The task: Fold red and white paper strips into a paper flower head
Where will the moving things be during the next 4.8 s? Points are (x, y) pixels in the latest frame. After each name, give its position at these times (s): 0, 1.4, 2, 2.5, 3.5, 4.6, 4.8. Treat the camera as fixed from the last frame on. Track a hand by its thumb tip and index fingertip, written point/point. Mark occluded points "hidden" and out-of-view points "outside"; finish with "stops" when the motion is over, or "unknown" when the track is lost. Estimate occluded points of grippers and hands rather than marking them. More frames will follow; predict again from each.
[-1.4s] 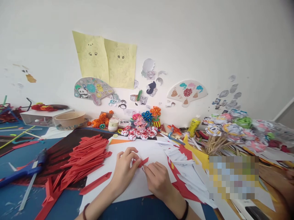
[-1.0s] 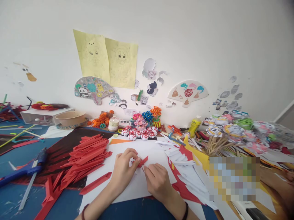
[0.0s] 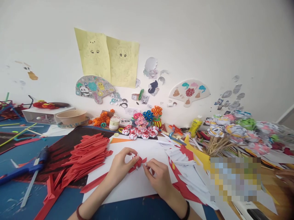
red and white paper flower head: (139, 163) (141, 170) (142, 170) (140, 174) (145, 165) (143, 158) (143, 157)
left hand: (138, 156)/(137, 155) (141, 173)/(141, 176) (142, 169)/(142, 171) (144, 168)/(141, 171) (140, 171)/(138, 176) (137, 163)/(136, 172) (137, 163)/(136, 170)
right hand: (146, 165)/(146, 172) (142, 174)/(138, 167) (144, 173)/(140, 165) (143, 177)/(137, 166) (144, 165)/(143, 161) (147, 165)/(149, 168) (145, 165)/(149, 169)

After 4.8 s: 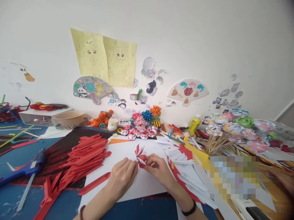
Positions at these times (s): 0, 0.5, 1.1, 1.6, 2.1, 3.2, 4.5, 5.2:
red and white paper flower head: (141, 158) (139, 157) (138, 166) (137, 168) (137, 169) (143, 163) (143, 168) (144, 178)
left hand: (135, 163)/(135, 171) (137, 160)/(135, 159) (138, 162)/(135, 162) (138, 161)/(133, 167) (136, 157)/(136, 163) (141, 162)/(141, 158) (142, 167)/(141, 168) (137, 173)/(139, 178)
right hand: (143, 165)/(148, 169) (146, 163)/(147, 165) (141, 173)/(142, 175) (142, 171)/(141, 173) (140, 172)/(144, 173) (146, 163)/(147, 156) (144, 175)/(139, 167) (142, 190)/(141, 183)

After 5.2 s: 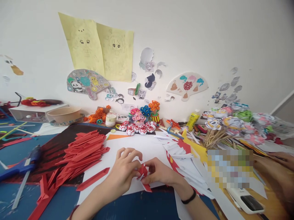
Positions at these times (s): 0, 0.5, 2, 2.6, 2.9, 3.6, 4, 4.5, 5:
red and white paper flower head: (143, 173) (144, 174) (146, 165) (145, 157) (144, 158) (143, 158) (144, 159) (145, 159) (145, 153)
left hand: (136, 168)/(138, 173) (143, 169)/(143, 172) (151, 165)/(153, 160) (145, 160)/(148, 152) (144, 161)/(145, 154) (146, 160)/(144, 156) (146, 162)/(145, 156) (145, 162)/(146, 154) (148, 167)/(147, 160)
right hand: (141, 185)/(140, 177) (144, 187)/(141, 179) (146, 175)/(141, 167) (146, 165)/(141, 151) (145, 164)/(142, 145) (148, 166)/(143, 146) (146, 166)/(142, 149) (151, 166)/(152, 161) (148, 159)/(153, 164)

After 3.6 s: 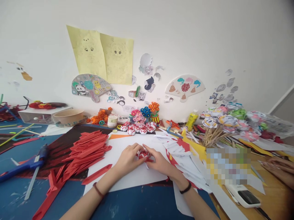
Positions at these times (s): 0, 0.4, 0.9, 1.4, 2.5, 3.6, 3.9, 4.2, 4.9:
left hand: (146, 157)/(144, 153) (146, 159)/(145, 153) (145, 159)/(146, 152) (148, 163)/(147, 156) (142, 155)/(146, 153) (141, 156)/(144, 158) (141, 157)/(142, 160) (140, 158)/(142, 163) (141, 152)/(143, 154)
right hand: (148, 163)/(143, 144) (146, 162)/(142, 147) (151, 163)/(152, 158) (148, 155)/(152, 160) (146, 156)/(143, 156) (149, 157)/(146, 161) (149, 157)/(147, 163) (148, 158)/(148, 166) (148, 154)/(146, 155)

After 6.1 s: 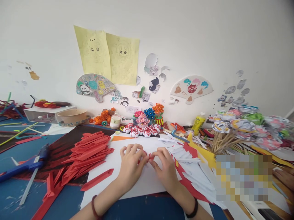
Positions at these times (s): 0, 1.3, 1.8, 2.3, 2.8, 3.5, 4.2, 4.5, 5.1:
left hand: (146, 155)/(146, 159) (140, 151)/(141, 152) (144, 158)/(143, 159) (146, 159)/(148, 162) (147, 160)/(147, 164) (149, 168)/(149, 165) (148, 164)/(151, 158) (147, 165)/(151, 159) (148, 164)/(151, 162)
right hand: (151, 159)/(152, 159) (151, 164)/(150, 169) (152, 159)/(152, 165) (152, 164)/(153, 169) (145, 170)/(151, 169) (148, 166)/(151, 167) (146, 164)/(146, 165) (150, 162)/(150, 165) (152, 164)/(153, 167)

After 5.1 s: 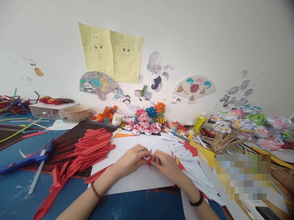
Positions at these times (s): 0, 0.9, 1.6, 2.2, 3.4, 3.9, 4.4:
red and white paper flower head: (149, 158) (149, 159) (148, 156) (153, 152) (154, 155) stops
left hand: (149, 160)/(153, 158) (150, 160)/(152, 159) (149, 158)/(154, 151) (152, 162)/(151, 160) (146, 156)/(153, 154) (145, 158)/(156, 153) (147, 157)/(156, 153)
right hand: (153, 161)/(154, 163) (152, 160)/(153, 162) (152, 157)/(153, 161) (156, 151)/(158, 151) (156, 152)/(153, 143) stops

